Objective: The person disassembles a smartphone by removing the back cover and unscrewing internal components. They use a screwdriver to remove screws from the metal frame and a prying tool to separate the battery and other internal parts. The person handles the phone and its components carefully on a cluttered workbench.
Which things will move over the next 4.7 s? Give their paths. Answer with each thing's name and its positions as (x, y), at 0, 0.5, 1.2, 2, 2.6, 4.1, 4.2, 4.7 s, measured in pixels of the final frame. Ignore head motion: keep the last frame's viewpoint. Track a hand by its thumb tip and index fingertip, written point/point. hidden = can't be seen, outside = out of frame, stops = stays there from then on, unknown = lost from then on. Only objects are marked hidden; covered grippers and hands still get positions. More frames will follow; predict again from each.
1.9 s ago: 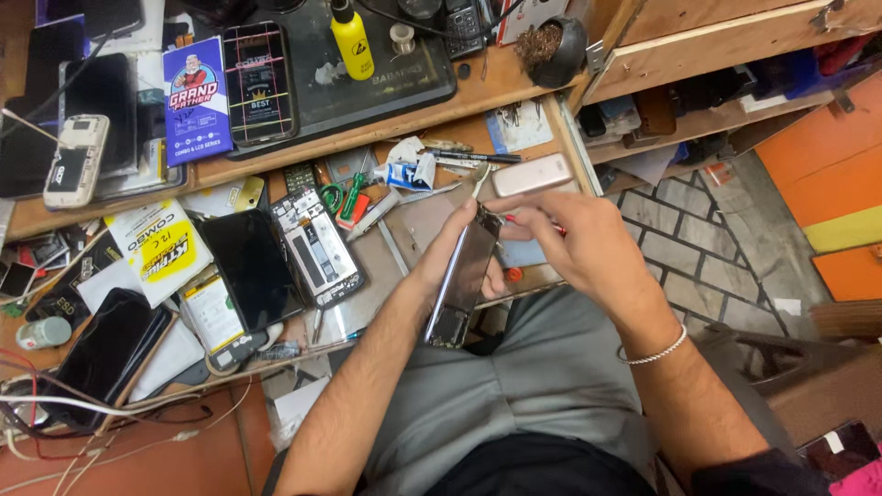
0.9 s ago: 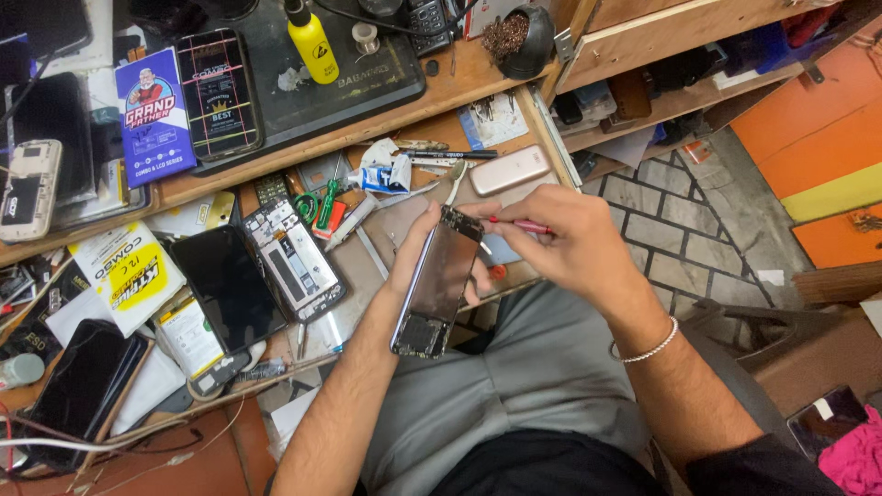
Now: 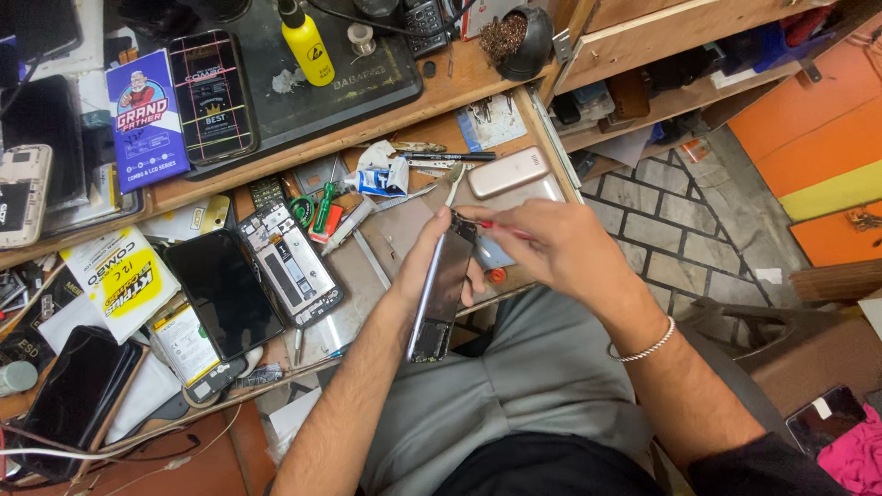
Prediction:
opened smartphone with exposed internals: (442, 287) (445, 286) (440, 284) (426, 269) (373, 234) (373, 228) (373, 228) (368, 234)
red precision screwdriver: (504, 229) (513, 225) (520, 213) (499, 219) (514, 243) (409, 175) stops
left hand: (441, 207)/(492, 214) (444, 206)/(495, 207) (428, 201)/(491, 200) (394, 193)/(458, 185) (317, 165)/(400, 143) (328, 160)/(380, 134) (329, 161)/(380, 133) (339, 161)/(379, 138)
right hand: (490, 237)/(488, 220) (500, 229)/(494, 207) (513, 222)/(504, 190) (488, 225)/(493, 223) (493, 260)/(484, 230) (390, 175)/(387, 171) stops

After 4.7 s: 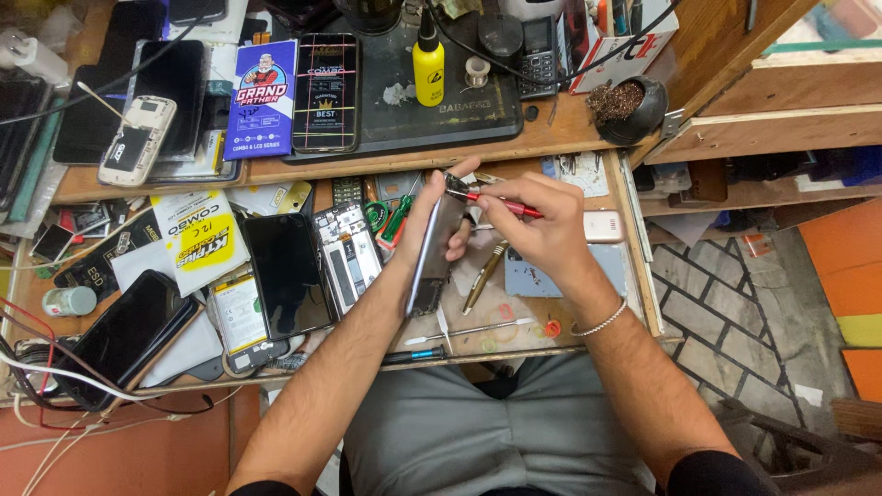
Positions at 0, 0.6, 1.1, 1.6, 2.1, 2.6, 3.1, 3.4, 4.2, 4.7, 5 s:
red precision screwdriver: (504, 205) (479, 194) (480, 191) (500, 195) (506, 197) (484, 196) (501, 201) (484, 214) (538, 166) (522, 196) (524, 199)
left hand: (435, 172)/(472, 159) (427, 166)/(471, 164) (429, 165)/(469, 166) (430, 166)/(468, 170) (434, 165)/(471, 166) (433, 171)/(475, 170) (434, 170)/(485, 173) (448, 182)/(490, 179) (433, 168)/(482, 159) stops
right hand: (485, 200)/(487, 191) (482, 196)/(481, 189) (489, 183)/(483, 184) (490, 205)/(490, 185) (491, 199)/(488, 179) (493, 198)/(485, 186) (476, 204)/(479, 186) (473, 212)/(475, 189) (536, 177)/(537, 177) (500, 193)/(503, 182) (499, 198)/(499, 189)

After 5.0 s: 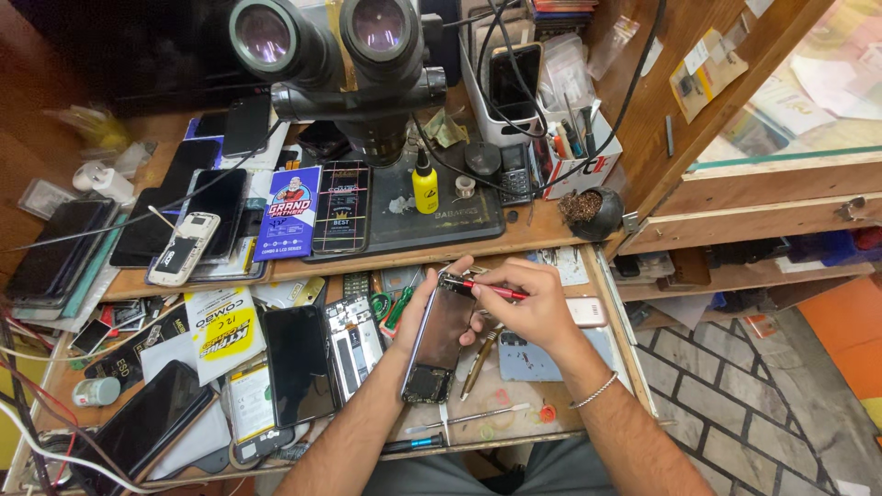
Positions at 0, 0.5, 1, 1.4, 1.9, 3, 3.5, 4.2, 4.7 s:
opened smartphone with exposed internals: (438, 338) (438, 342) (437, 341) (441, 338) (438, 338) (431, 356) (439, 354) (444, 355) (445, 364)
red precision screwdriver: (500, 291) (496, 295) (499, 294) (500, 294) (497, 290) (484, 298) (500, 305) stops
left hand: (431, 269)/(470, 260) (430, 276)/(468, 265) (429, 273)/(468, 262) (428, 271)/(473, 261) (427, 269)/(473, 259) (442, 286)/(471, 283) (449, 290)/(475, 292) (455, 291)/(476, 289) (458, 291)/(481, 289)
right hand: (479, 291)/(480, 283) (480, 295)/(482, 287) (481, 296)/(484, 284) (481, 292)/(485, 285) (478, 288)/(482, 284) (485, 301)/(487, 296) (488, 317)/(488, 292) (494, 315)/(495, 283) (498, 307)/(499, 296)

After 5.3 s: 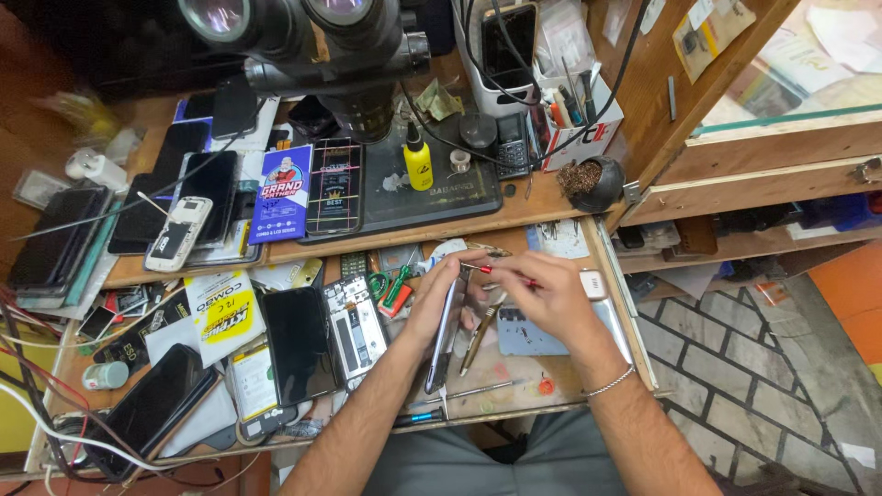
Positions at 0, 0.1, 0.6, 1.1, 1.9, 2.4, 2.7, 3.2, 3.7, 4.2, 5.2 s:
opened smartphone with exposed internals: (445, 328) (444, 330) (444, 330) (435, 319) (427, 312) (446, 300) (455, 276) (448, 281) (447, 299) (450, 302) (463, 322)
left hand: (451, 261)/(481, 255) (452, 261)/(481, 254) (453, 262)/(480, 255) (413, 246)/(480, 240) (390, 244)/(451, 233) (410, 254)/(425, 241) (453, 275)/(435, 237) (450, 269)/(419, 235) (461, 280)/(450, 245) (465, 286)/(453, 250) (465, 289)/(482, 266)
right hand: (496, 281)/(493, 261) (496, 280)/(492, 256) (495, 283)/(491, 267) (548, 309)/(552, 301) (536, 321)/(538, 311) (478, 350)/(484, 337) (476, 342)/(484, 322) (478, 311)/(480, 255) (448, 370)/(459, 342) (447, 375)/(455, 352) (426, 377)/(445, 352)

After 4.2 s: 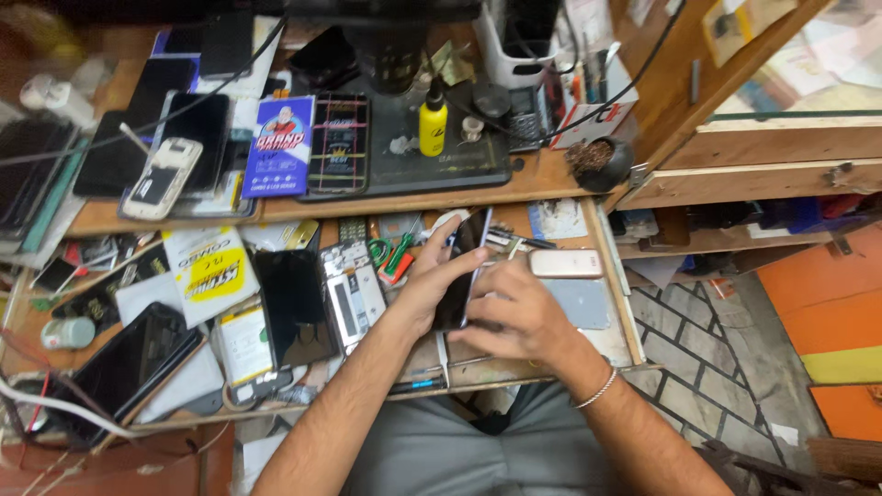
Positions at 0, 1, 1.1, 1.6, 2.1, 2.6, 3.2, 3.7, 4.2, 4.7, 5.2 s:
opened smartphone with exposed internals: (463, 269) (474, 290) (478, 288) (466, 297) (468, 295) (458, 292) (451, 292) (488, 269) (487, 258) (483, 255) (471, 245)
left hand: (478, 254)/(463, 219) (474, 258)/(491, 237) (473, 259)/(492, 238) (480, 270)/(496, 255) (482, 277)/(506, 266) (472, 267)/(495, 283) (456, 259)/(497, 278) (472, 253)/(505, 278) (461, 244)/(503, 266) (455, 240)/(490, 236) (438, 236)/(482, 248)
right hand: (459, 339)/(472, 316) (438, 340)/(461, 315) (439, 341)/(470, 305) (498, 277)/(510, 251) (496, 276)/(529, 250) (497, 282)/(522, 254) (496, 275)/(516, 253) (530, 243)/(554, 230) (509, 248)/(529, 228) (505, 239)/(499, 234) (479, 257)/(485, 252)

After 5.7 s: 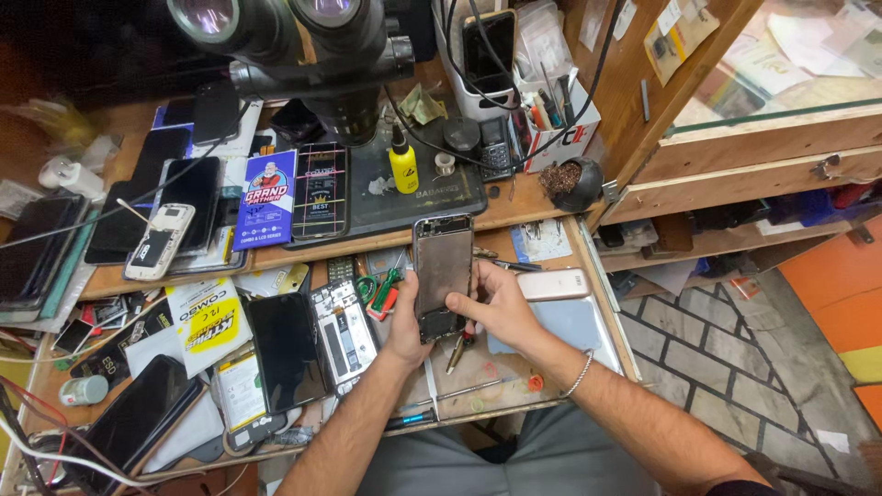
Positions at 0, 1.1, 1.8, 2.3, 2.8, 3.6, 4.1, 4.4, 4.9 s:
opened smartphone with exposed internals: (442, 276) (405, 267) (377, 286) (386, 289) (392, 273) (416, 279) (408, 273) (390, 270) (386, 273)
left hand: (409, 272)/(455, 273) (365, 265)/(424, 245) (376, 333)/(383, 257) (389, 337)/(383, 259) (350, 290)/(402, 250) (374, 264)/(438, 254) (360, 260)/(429, 246) (337, 271)/(408, 246) (336, 285)/(400, 245)
right hand: (449, 299)/(456, 286) (437, 313)/(449, 286) (464, 290)/(412, 295) (465, 285)/(415, 295) (444, 305)/(455, 281) (433, 324)/(459, 301) (432, 311)/(451, 288) (434, 298)/(458, 291) (437, 290)/(449, 289)

